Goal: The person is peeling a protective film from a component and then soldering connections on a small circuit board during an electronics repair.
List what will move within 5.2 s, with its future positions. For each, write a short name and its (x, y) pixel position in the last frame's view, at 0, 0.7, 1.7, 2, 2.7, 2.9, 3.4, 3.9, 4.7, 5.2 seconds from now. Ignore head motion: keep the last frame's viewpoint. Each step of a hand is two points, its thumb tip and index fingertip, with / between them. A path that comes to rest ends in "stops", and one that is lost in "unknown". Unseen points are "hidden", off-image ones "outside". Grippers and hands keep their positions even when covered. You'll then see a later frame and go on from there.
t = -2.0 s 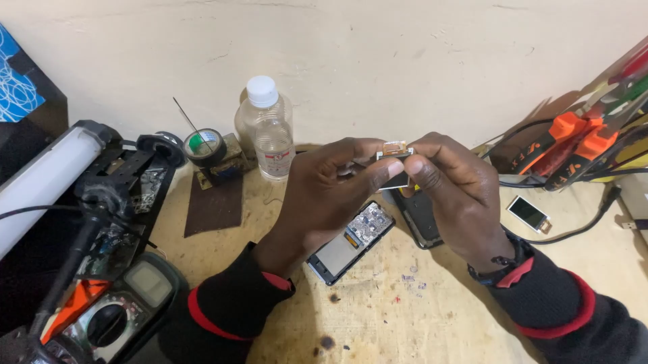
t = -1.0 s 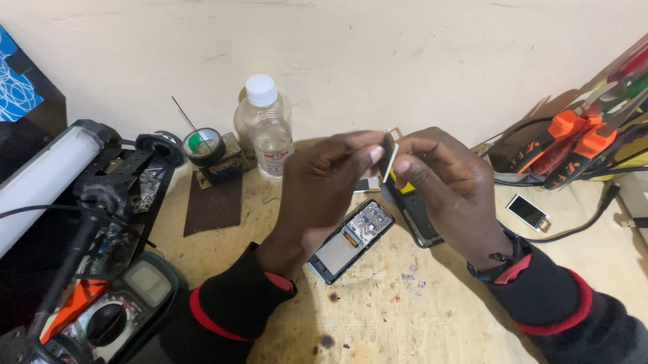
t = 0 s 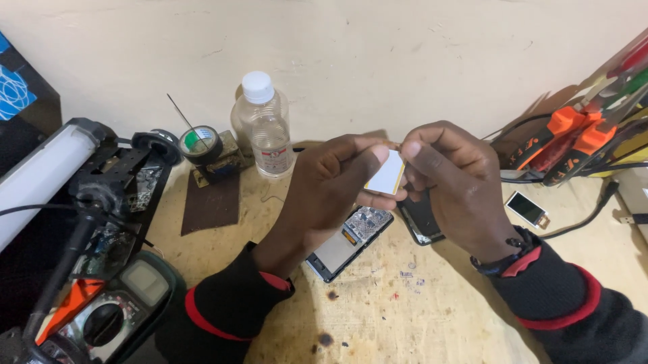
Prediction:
small LCD screen with orange ribbon cable: (386, 172) (384, 175) (387, 174) (386, 175) (386, 176) (385, 175) (387, 176) (388, 177) (388, 177) (359, 137)
left hand: (383, 152)/(402, 151) (385, 148)/(409, 163) (388, 162)/(402, 151) (389, 164)/(402, 153) (388, 164)/(401, 153) (388, 163)/(400, 152) (389, 163)/(401, 157) (388, 165)/(400, 157) (389, 164)/(401, 160) (356, 137)/(371, 120)
right hand: (411, 146)/(405, 157) (411, 144)/(401, 156) (410, 142)/(403, 156) (411, 141)/(402, 157) (410, 142)/(403, 158) (412, 140)/(404, 158) (410, 140)/(403, 157) (413, 140)/(407, 162) (412, 142)/(405, 165) (381, 249)/(348, 202)

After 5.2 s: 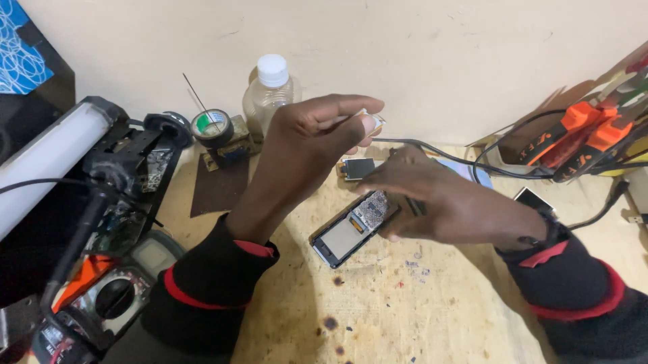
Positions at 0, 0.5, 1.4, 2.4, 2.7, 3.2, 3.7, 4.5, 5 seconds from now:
small LCD screen with orange ribbon cable: (371, 122) (367, 133) (360, 143) (387, 122) (388, 129) (390, 134) (390, 131) (392, 127) (385, 128)
opened phone body with exposed circuit board: (353, 227) (368, 186) (385, 148) (391, 142) (391, 152) (391, 155) (391, 156) (391, 152) (385, 153)
left hand: (368, 121)/(383, 106) (377, 142)/(384, 117) (374, 167)/(388, 133) (381, 139)/(383, 157) (380, 142)/(368, 170) (377, 147)/(395, 143) (375, 144)/(395, 139) (374, 138)/(387, 154) (372, 136)/(354, 160)
right hand: (386, 238)/(355, 190) (380, 208)/(365, 167) (403, 173)/(386, 132) (398, 141)/(390, 140) (400, 150)/(406, 109) (401, 149)/(405, 113) (400, 149)/(407, 112) (398, 160)/(407, 107) (395, 157)/(398, 109)

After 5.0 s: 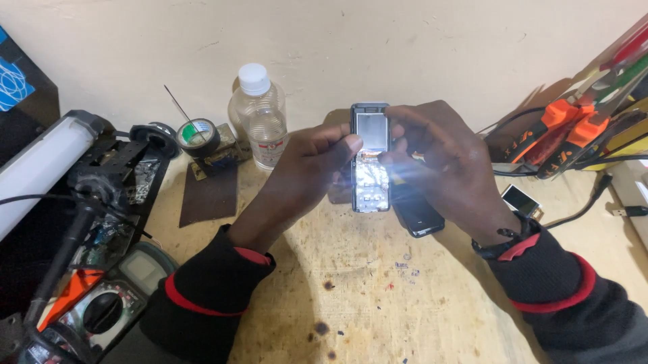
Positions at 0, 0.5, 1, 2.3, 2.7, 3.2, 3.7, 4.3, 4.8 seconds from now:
small LCD screen with orange ribbon cable: (372, 132) (379, 135) (376, 135) (381, 129) (384, 126) (387, 125) (384, 127) stops
opened phone body with exposed circuit board: (371, 158) (374, 160) (373, 159) (380, 158) (381, 155) (385, 152) (383, 152) stops
left hand: (359, 141)/(343, 165) (361, 144)/(366, 165) (363, 145)/(359, 169) (369, 148)/(385, 155) (373, 146)/(396, 140) (377, 147)/(398, 129) (376, 145)/(396, 131) (377, 151)/(394, 133) (379, 152)/(390, 128)
right hand: (383, 161)/(385, 113) (383, 164)/(399, 123) (382, 158)/(391, 116) (392, 153)/(399, 117) (390, 154)/(403, 114) (392, 150)/(409, 111) (391, 153)/(405, 112) (400, 150)/(403, 109) (396, 149)/(397, 108)

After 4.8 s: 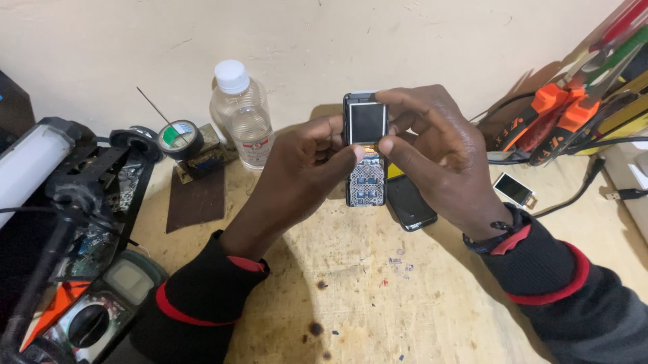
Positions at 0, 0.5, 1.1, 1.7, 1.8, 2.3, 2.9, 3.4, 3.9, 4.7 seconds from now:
left hand: (363, 147)/(375, 120) (364, 148)/(378, 122) (364, 148)/(380, 126) (356, 143)/(378, 139) (353, 147)/(374, 136) (355, 147)/(376, 133) (356, 147)/(380, 131) (358, 149)/(378, 132) stops

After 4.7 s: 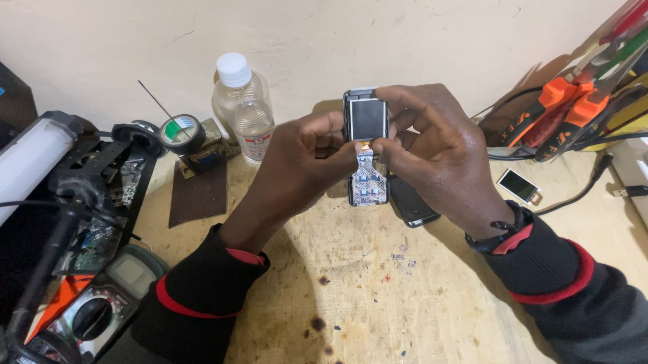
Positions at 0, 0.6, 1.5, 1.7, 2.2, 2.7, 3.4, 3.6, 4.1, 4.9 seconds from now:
small LCD screen with orange ribbon cable: (368, 119) (367, 120) (358, 130) (356, 133) (355, 135) (350, 123) (331, 131) (351, 157) (358, 164) (359, 161)
opened phone body with exposed circuit board: (367, 148) (366, 148) (357, 159) (355, 161) (354, 163) (354, 153) (363, 128) (373, 138) (367, 132) (367, 127)
left hand: (363, 147)/(379, 130) (361, 147)/(377, 125) (350, 139)/(365, 135) (353, 140)/(362, 122) (355, 142)/(362, 122) (351, 134)/(358, 113) (342, 132)/(325, 111) (361, 149)/(357, 144) (365, 150)/(384, 141) (365, 144)/(382, 129)
right hand: (378, 147)/(380, 94) (376, 146)/(380, 96) (367, 161)/(368, 107) (364, 162)/(365, 110) (364, 160)/(364, 112) (370, 149)/(369, 95) (386, 131)/(394, 107) (393, 119)/(402, 87) (377, 144)/(391, 80) (373, 150)/(396, 64)

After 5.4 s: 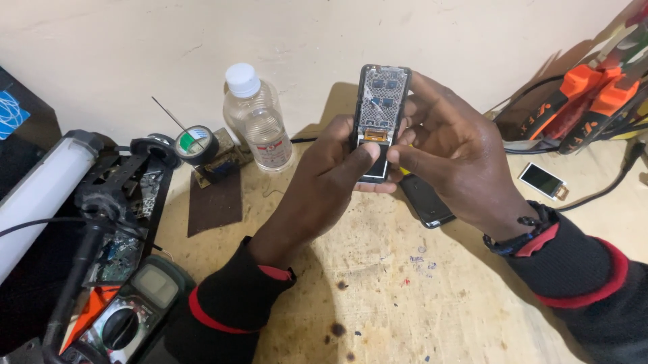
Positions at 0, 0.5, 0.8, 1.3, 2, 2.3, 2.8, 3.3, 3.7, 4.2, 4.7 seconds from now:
small LCD screen with orange ribbon cable: (374, 161) (374, 160) (374, 160) (373, 160) (370, 156) (361, 147) (361, 146) (361, 147) stops
opened phone body with exposed circuit board: (379, 125) (379, 125) (378, 125) (378, 124) (373, 121) (359, 113) (359, 111) (360, 113) stops
left hand: (379, 143)/(393, 123) (376, 145)/(392, 125) (376, 144)/(389, 125) (376, 144)/(391, 123) (372, 142)/(385, 121) (361, 135)/(373, 126) (363, 134)/(377, 117) (362, 135)/(378, 120) (361, 131)/(379, 123) (363, 133)/(379, 132) (357, 128)/(363, 149)
right hand: (386, 151)/(395, 71) (385, 153)/(394, 71) (385, 153)/(396, 71) (386, 153)/(395, 73) (386, 150)/(392, 83) (362, 169)/(377, 133) (365, 163)/(374, 125) (364, 165)/(375, 129) (362, 169)/(374, 130) stops

